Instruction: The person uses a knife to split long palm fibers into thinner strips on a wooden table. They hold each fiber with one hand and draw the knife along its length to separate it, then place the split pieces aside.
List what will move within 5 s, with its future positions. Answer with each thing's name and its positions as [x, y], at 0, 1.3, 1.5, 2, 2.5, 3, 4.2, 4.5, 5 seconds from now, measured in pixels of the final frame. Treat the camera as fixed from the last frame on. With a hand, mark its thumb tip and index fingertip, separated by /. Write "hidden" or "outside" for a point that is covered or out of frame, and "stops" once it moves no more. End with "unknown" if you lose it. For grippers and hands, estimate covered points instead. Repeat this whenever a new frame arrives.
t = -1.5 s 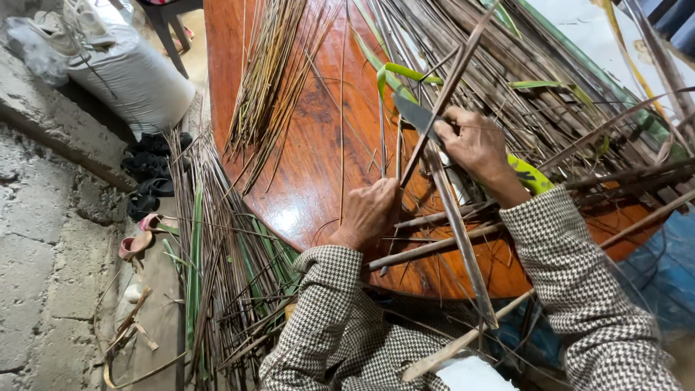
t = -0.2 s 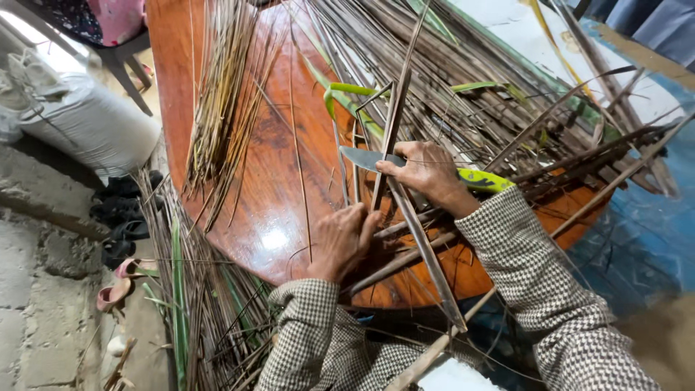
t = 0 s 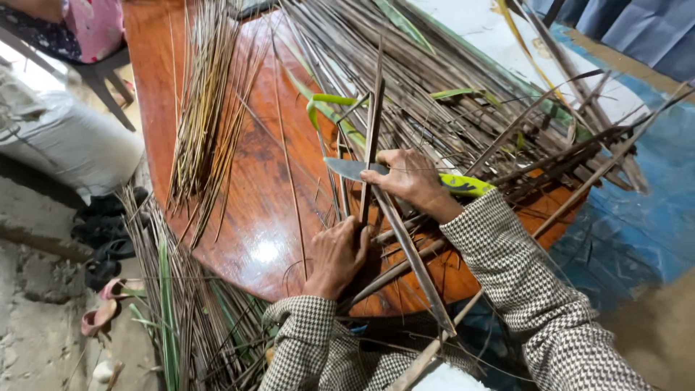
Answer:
knife with lime-green handle: [410, 177] [402, 181] [404, 181] [409, 178] [403, 181] [399, 196] stops
dry brown palm leaf: [374, 125] [361, 128] [362, 127] [366, 132] [362, 131] [352, 134] [355, 144] stops
left hand: [370, 232]/[357, 234] [356, 224]/[349, 234] [357, 223]/[351, 235] [365, 230]/[352, 240] [354, 226]/[348, 236] [353, 219]/[346, 230] [341, 213]/[333, 211] [356, 211]/[330, 178] [347, 217]/[340, 220]
right hand: [360, 172]/[380, 173] [363, 189]/[368, 171] [362, 190]/[368, 172] [368, 184]/[377, 168] [364, 187]/[365, 165] [359, 202]/[360, 180] [365, 207]/[367, 186] stops

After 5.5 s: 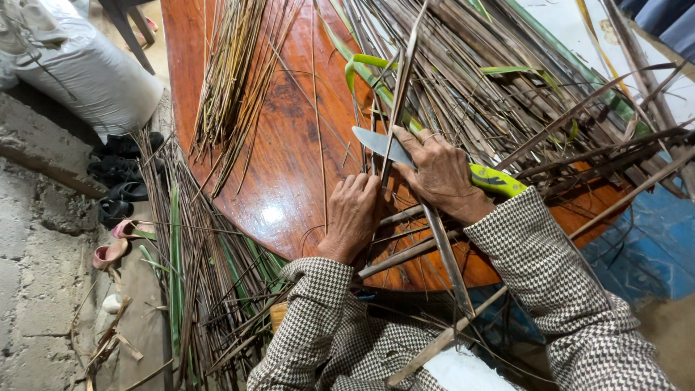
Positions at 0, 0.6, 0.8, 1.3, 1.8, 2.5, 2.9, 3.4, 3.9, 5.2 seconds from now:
knife with lime-green handle: [441, 163] [444, 147] [438, 144] [428, 177] [432, 173] [491, 150] [500, 153] [499, 130] [442, 199] [433, 193]
dry brown palm leaf: [399, 98] [383, 97] [380, 94] [350, 149] [328, 172] [345, 171] [347, 184] [318, 194] [294, 216] [311, 220]
left hand: [385, 199]/[377, 194] [381, 187]/[374, 194] [373, 190]/[367, 187] [371, 182]/[352, 154] [358, 176]/[357, 169] [397, 196]/[384, 182] [360, 186]/[359, 171] [332, 175]/[342, 153] [355, 179]/[341, 162] [366, 182]/[358, 187]
right hand: [394, 164]/[395, 127] [404, 152]/[395, 121] [409, 156]/[398, 124] [415, 196]/[386, 165] [408, 179]/[400, 169] [481, 122]/[477, 106] [495, 124]/[487, 98] [501, 109]/[504, 85] [422, 159]/[409, 133] [414, 156]/[401, 145]

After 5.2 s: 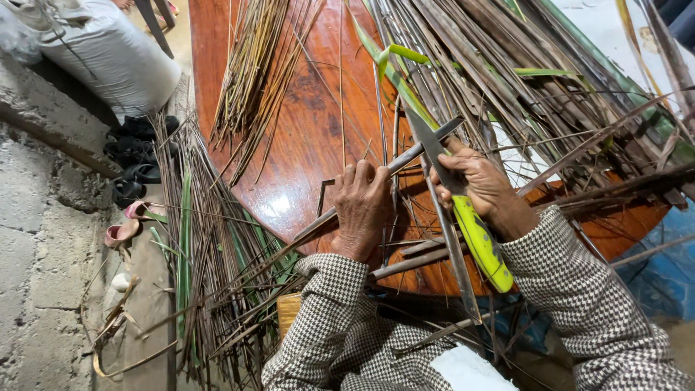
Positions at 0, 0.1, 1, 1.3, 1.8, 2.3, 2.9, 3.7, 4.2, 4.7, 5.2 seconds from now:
knife with lime-green handle: [457, 195] [457, 196] [455, 229] [453, 220] [463, 201] [475, 189] [467, 168] [468, 161] [463, 173] [452, 194] [468, 165]
dry brown palm leaf: [331, 215] [332, 215] [325, 216] [329, 218] [340, 218] [347, 218] [346, 219] [351, 219] [345, 215] [341, 216] [350, 211]
left hand: [390, 180]/[382, 184] [390, 180]/[383, 184] [369, 173]/[363, 171] [377, 177]/[373, 176] [383, 181]/[379, 179] [390, 186]/[388, 182] [383, 190]/[381, 182] [387, 189]/[389, 180] [385, 188]/[378, 180] [385, 189]/[372, 175] [368, 178]/[369, 175]
right hand: [440, 157]/[428, 144] [440, 158]/[429, 146] [422, 200]/[401, 166] [429, 187]/[414, 152] [443, 158]/[444, 118] [453, 150]/[454, 108] [448, 131]/[443, 108] [455, 122]/[456, 104] [447, 135]/[440, 116] [425, 163]/[417, 147] [461, 124]/[456, 120]

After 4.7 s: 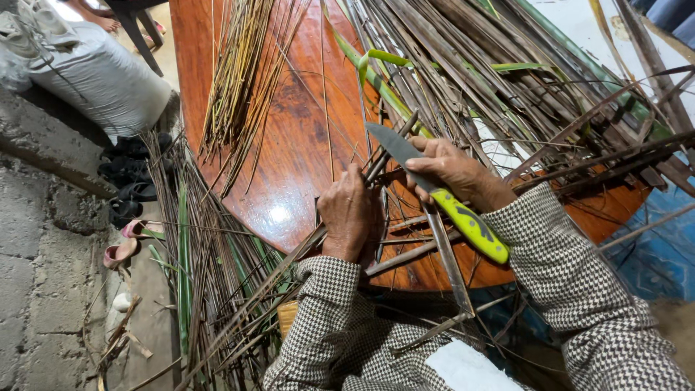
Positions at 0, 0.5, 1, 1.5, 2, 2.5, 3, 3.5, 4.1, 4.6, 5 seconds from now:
knife with lime-green handle: [437, 192] [452, 163] [449, 159] [467, 143] [448, 190] [443, 179] [428, 214] stops
dry brown palm leaf: [331, 220] [339, 215] [359, 158] [384, 68] [382, 74] stops
thin palm midrib strip: hidden [347, 172] [336, 219] [340, 203] [340, 205] [342, 206] [347, 208] [354, 197] [356, 199] [355, 195] [355, 193]
left hand: [373, 191]/[359, 178] [355, 182]/[355, 179] [368, 175]/[367, 177] [370, 188]/[364, 173] [361, 190]/[361, 183] [361, 190]/[364, 183] [378, 193]/[369, 183] [376, 192]/[371, 182] [375, 187]/[371, 184] [368, 189]/[367, 184] [367, 190]/[367, 184]
right hand: [408, 164]/[400, 148] [441, 124]/[437, 120] [441, 124]/[438, 127] [480, 109]/[471, 113] [427, 155]/[404, 137] [434, 141]/[424, 122] [399, 184]/[380, 166] [399, 184]/[384, 165] stops

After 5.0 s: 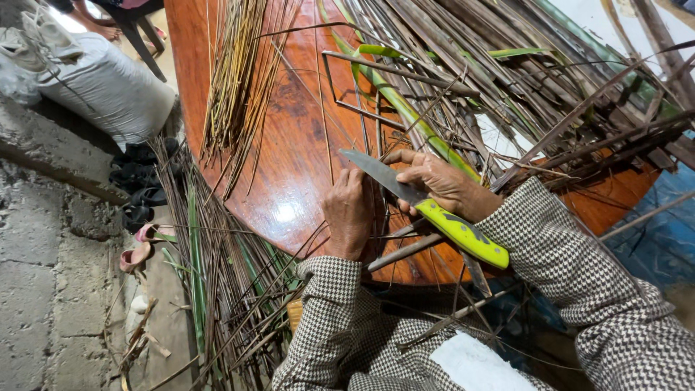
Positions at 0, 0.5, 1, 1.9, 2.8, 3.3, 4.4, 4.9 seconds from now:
knife with lime-green handle: [422, 204] [423, 204] [425, 201] [422, 206] [430, 179] [443, 164] [436, 175] [463, 142]
left hand: [365, 187]/[364, 180] [366, 187]/[366, 181] [372, 186]/[369, 185] [370, 186]/[364, 183] [378, 184]/[377, 187] [368, 191]/[372, 190] stops
right hand: [396, 181]/[381, 165] [395, 181]/[384, 164] [395, 177]/[385, 162] [394, 180]/[379, 167] [403, 152]/[399, 147] [419, 133]/[418, 130] [416, 149]/[409, 142] [455, 111]/[456, 103]

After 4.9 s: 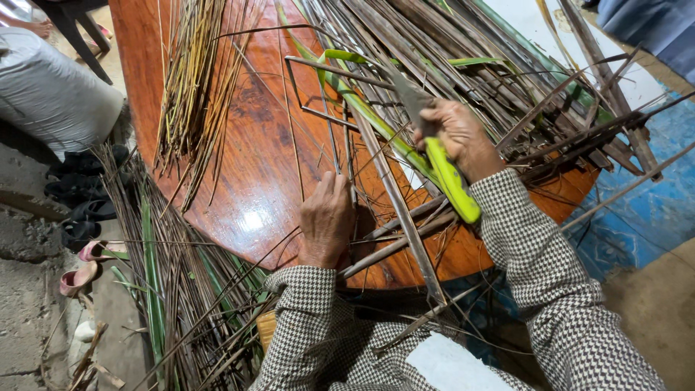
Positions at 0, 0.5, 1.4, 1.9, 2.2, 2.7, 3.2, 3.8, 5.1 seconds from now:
knife with lime-green handle: [432, 143] [406, 178] [390, 209] [400, 186] [415, 168] [397, 194] [389, 211] stops
left hand: [348, 187]/[346, 192] [334, 189]/[332, 190] [337, 192]/[336, 191] [343, 188]/[342, 190] [343, 190]/[341, 193] [343, 189]/[342, 186] [334, 188]/[335, 182] [335, 192]/[338, 195] [340, 193]/[339, 192]
right hand: [423, 113]/[424, 105] [393, 149]/[384, 129] [364, 188]/[351, 173] [382, 160]/[372, 148] [401, 140]/[393, 129] [378, 173]/[367, 161] [367, 191]/[348, 173] [363, 187]/[352, 173] [368, 182]/[355, 170]

